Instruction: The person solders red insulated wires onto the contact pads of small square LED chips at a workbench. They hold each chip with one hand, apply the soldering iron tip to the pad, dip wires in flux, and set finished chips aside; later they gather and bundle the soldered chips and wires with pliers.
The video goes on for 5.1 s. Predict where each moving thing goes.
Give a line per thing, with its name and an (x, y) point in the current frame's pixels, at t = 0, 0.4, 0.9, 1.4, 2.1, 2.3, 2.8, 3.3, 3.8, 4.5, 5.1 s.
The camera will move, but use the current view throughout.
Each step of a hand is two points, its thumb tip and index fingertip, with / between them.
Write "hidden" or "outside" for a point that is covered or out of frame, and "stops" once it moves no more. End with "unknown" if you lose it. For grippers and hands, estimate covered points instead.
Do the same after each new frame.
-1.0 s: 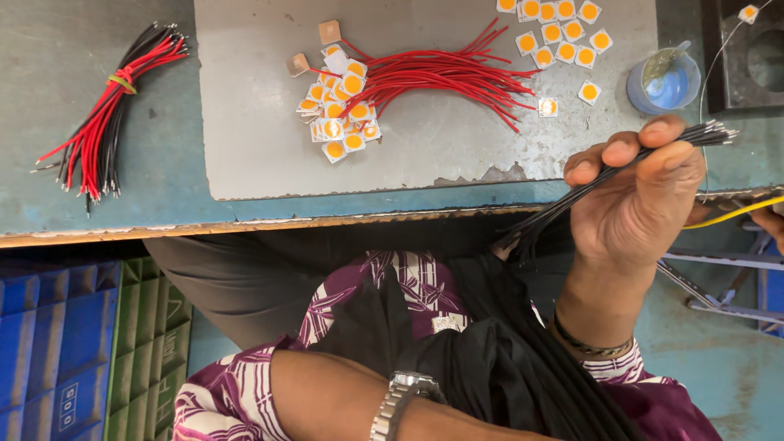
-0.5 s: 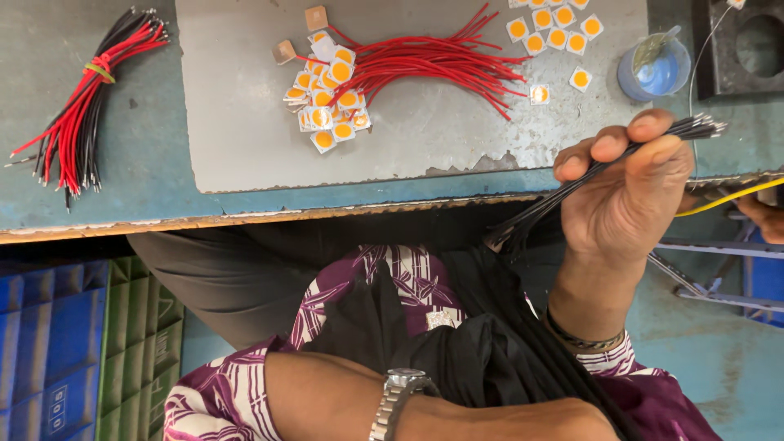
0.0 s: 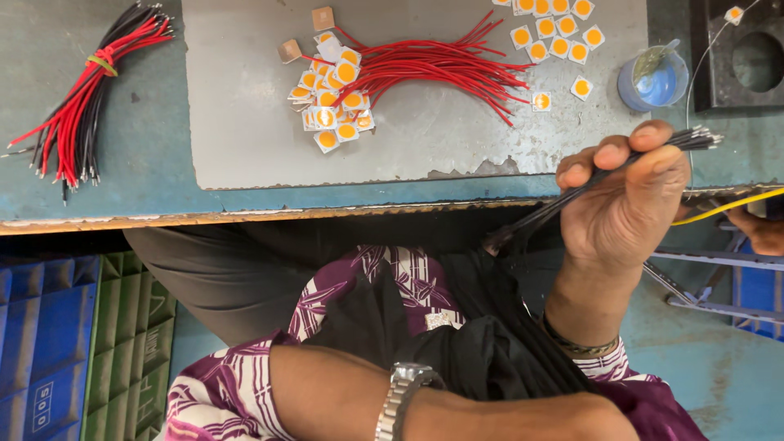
bundle of black wires: (600, 179) (566, 237) (587, 251) (536, 260) (526, 247) (511, 234) (473, 225) (481, 229) (476, 229) (480, 234) (489, 250)
right hand: (663, 163)/(632, 164) (612, 240)/(592, 227) (610, 251)/(592, 238) (547, 258)/(567, 216) (533, 246)/(543, 202) (513, 242)/(539, 197) (483, 233)/(493, 210) (495, 232)/(514, 189) (480, 238)/(491, 196) (492, 228)/(493, 206) (501, 244)/(504, 218)

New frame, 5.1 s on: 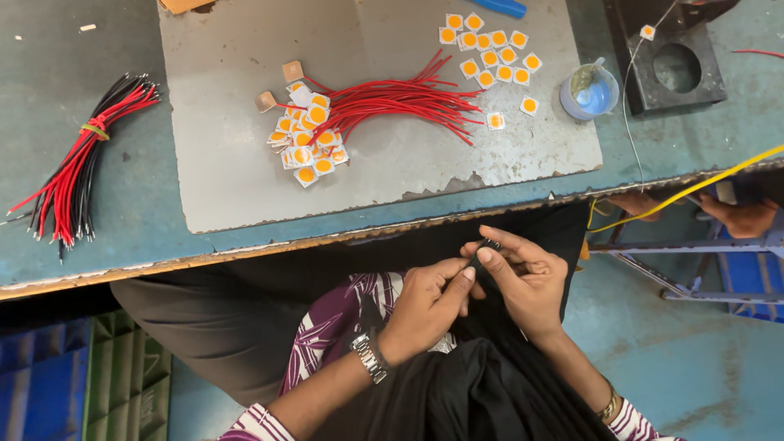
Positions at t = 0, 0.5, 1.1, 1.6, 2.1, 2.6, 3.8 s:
bundle of black wires: (474, 261) (477, 267) (465, 253) (463, 250) (454, 247) (448, 250) (329, 272)
left hand: (472, 271)/(480, 286) (478, 274)/(473, 292) (462, 261)/(465, 277) (463, 262)/(466, 277) (453, 259)/(460, 260) (448, 260)/(454, 263) (341, 272)/(342, 282)
right hand: (485, 254)/(485, 229) (485, 256)/(484, 241) (467, 262)/(473, 222) (468, 253)/(470, 217) (461, 251)/(467, 210) (459, 250)/(462, 204) unknown

